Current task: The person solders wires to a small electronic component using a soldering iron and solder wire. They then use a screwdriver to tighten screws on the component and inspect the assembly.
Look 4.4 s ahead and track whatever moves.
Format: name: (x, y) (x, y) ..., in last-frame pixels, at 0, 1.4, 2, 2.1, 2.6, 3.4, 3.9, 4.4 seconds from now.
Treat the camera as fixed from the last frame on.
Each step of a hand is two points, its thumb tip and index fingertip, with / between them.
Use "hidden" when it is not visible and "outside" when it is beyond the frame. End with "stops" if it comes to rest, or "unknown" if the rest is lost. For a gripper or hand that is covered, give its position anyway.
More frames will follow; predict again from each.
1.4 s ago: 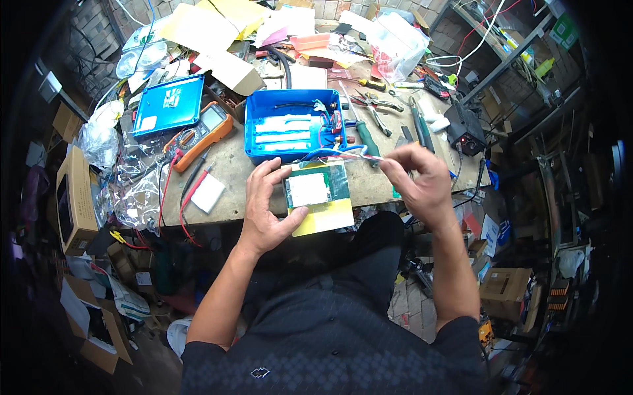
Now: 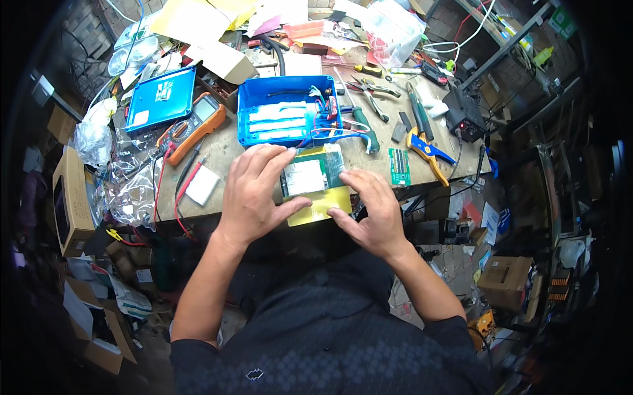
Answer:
small white-topped circuit module: (305, 178) (298, 174) (291, 171) (290, 170) (295, 173) (304, 166) stops
green-handled screwdriver: (357, 112) (357, 112) (357, 112) (357, 112) (356, 114) (394, 244) (384, 234) (378, 238)
yellow insulating plate with green tape: (316, 189) (306, 196) (305, 195) (304, 194) (312, 185) (311, 180) stops
left hand: (305, 199)/(292, 155) (302, 194)/(292, 153) (293, 193)/(282, 152) (292, 193)/(280, 153) (300, 194)/(293, 148) (297, 178)/(295, 147) stops
right hand: (333, 209)/(343, 174) (298, 222)/(321, 165) (303, 224)/(318, 168) (303, 224)/(317, 167) (355, 150)/(368, 137) (402, 265)/(404, 240) (395, 256)/(396, 231) (386, 258)/(389, 231)

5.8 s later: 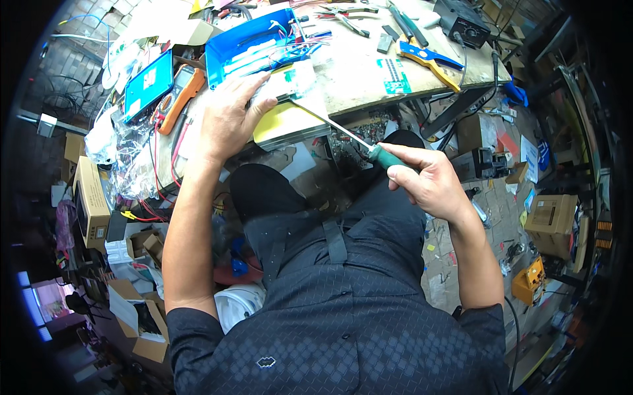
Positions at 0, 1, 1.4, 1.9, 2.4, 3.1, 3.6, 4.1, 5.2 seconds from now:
small white-topped circuit module: (276, 86) (268, 80) (242, 70) (204, 98) (207, 131) (226, 129) stops
green-handled screwdriver: (377, 152) (375, 152) (397, 142) (360, 61) (329, 57) (328, 49) stops
green circuit board: (393, 76) (393, 76) (393, 76) (393, 76) (393, 76) (398, 82) (386, 116) (297, 179) (295, 160)
left hand: (271, 100)/(266, 75) (259, 80)/(254, 79) (221, 69)/(237, 73) (179, 102)/(212, 88) (214, 139)/(212, 125) (217, 156)/(208, 123) (256, 177)/(241, 152) (297, 206)/(285, 160) (302, 190)/(264, 121)
right hand: (390, 171)/(378, 148) (389, 171)/(379, 150) (405, 166)/(398, 139) (364, 84)/(375, 61) (341, 76)/(348, 51) (396, 98)/(420, 79) (414, 125)/(389, 113) (331, 194)/(318, 129) (329, 177)/(318, 129)

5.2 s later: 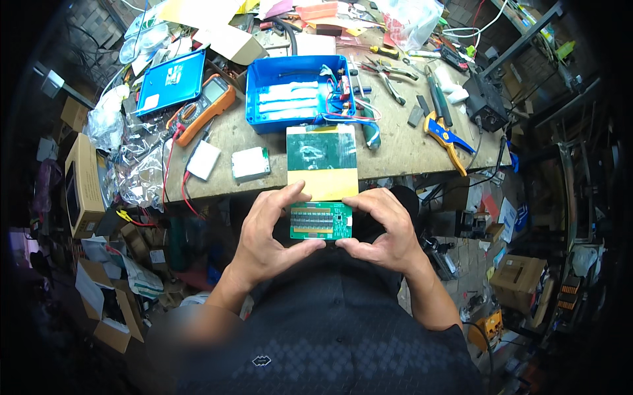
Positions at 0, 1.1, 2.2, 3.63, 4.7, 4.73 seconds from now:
green circuit board: (320, 221) (322, 194) (318, 149) stops
left hand: (318, 246)/(301, 180) (304, 222)/(292, 174) (301, 173)/(289, 143) stops
right hand: (345, 240)/(348, 200) (343, 219)/(349, 178) (338, 174)/(344, 135) (337, 174)/(341, 135) (338, 165)/(346, 142) (337, 165)/(345, 142)

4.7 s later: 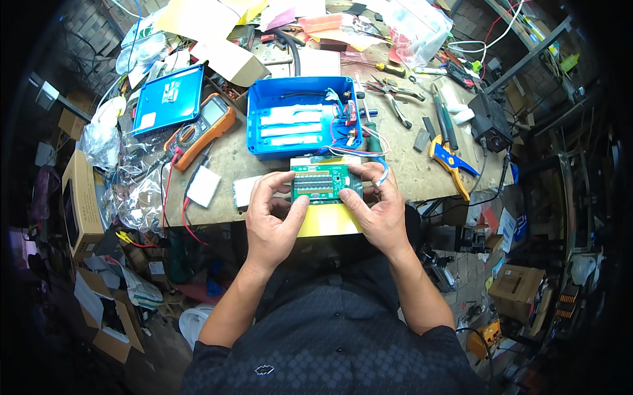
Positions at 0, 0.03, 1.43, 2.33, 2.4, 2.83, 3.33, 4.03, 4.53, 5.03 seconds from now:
thick blue wire: (381, 162) (381, 162) (381, 162) (381, 162) (381, 162) (381, 162) (381, 162) (385, 167) (364, 186) (318, 167)
left hand: (303, 201)/(292, 176) (303, 201)/(292, 175) (304, 195)/(300, 172) (305, 200)/(295, 164) (305, 200)/(295, 164) (309, 202)/(304, 171) (307, 204)/(301, 170) (297, 227)/(293, 207) (301, 221)/(299, 202) (296, 181)/(293, 162)
right hand: (343, 195)/(351, 170) (342, 194)/(350, 170) (336, 192)/(339, 172) (339, 202)/(343, 171) (339, 201)/(343, 171) (333, 197)/(338, 169) (334, 198)/(340, 170) (386, 178)/(381, 159) (359, 185)/(359, 175) (332, 170)/(332, 164)

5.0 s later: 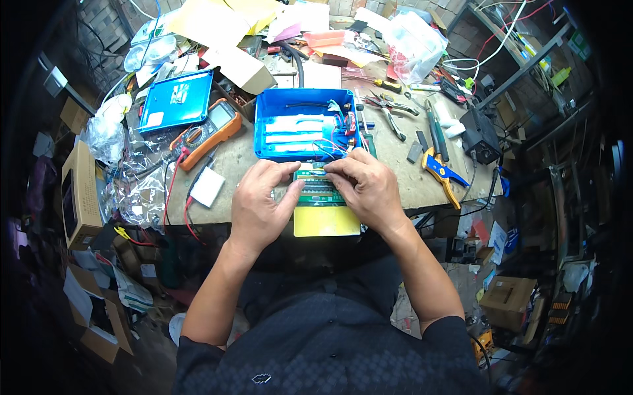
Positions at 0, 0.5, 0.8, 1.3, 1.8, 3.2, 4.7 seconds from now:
thick blue wire: (322, 170) (323, 171) (322, 170) (324, 170) (325, 171) (327, 165) (347, 180)
left hand: (298, 185)/(296, 167) (295, 184)/(296, 169) (294, 182)/(298, 169) (258, 206)/(248, 171) (252, 210)/(240, 170) (245, 227)/(239, 211) (295, 243)/(281, 221)
right hand: (332, 176)/(332, 170) (336, 175)/(336, 172) (338, 174)/(336, 171) (338, 174)/(336, 171) (338, 175)/(335, 170) (335, 175)/(333, 168) (354, 185)/(352, 168)

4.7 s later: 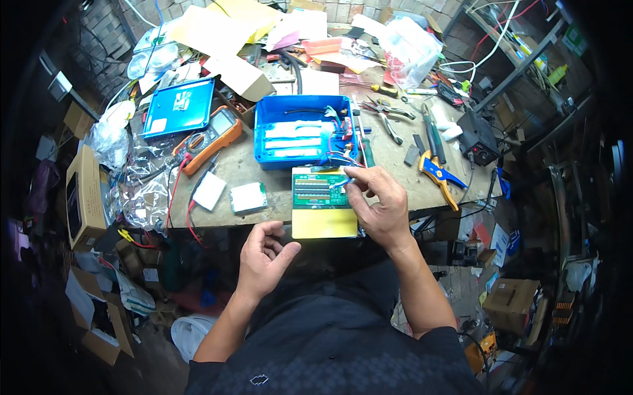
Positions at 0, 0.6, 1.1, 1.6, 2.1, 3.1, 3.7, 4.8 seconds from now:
yellow insulating plate with green tape: (324, 203) (321, 202) (312, 205) (309, 200) (309, 196) stops
red and white wire harness: (348, 159) (348, 159) (348, 159) (348, 159) (348, 159) (386, 185) (375, 197) (366, 199)
thick blue wire: (343, 183) (343, 175) (361, 206) (351, 215) (346, 206) (351, 204) stops
left hand: (295, 246)/(281, 225) (304, 225)/(307, 224) (284, 212)/(283, 204) (284, 193)/(272, 183) (309, 232)/(269, 179) (304, 230)/(277, 189) (294, 239)/(291, 232) (266, 239)/(262, 238)
right hand: (350, 188)/(348, 172) (344, 202)/(353, 174) (346, 218)/(353, 195) (344, 234)/(357, 209) (351, 225)/(368, 203) (386, 217)/(383, 223) (365, 248)/(366, 227) (494, 180)/(501, 185)

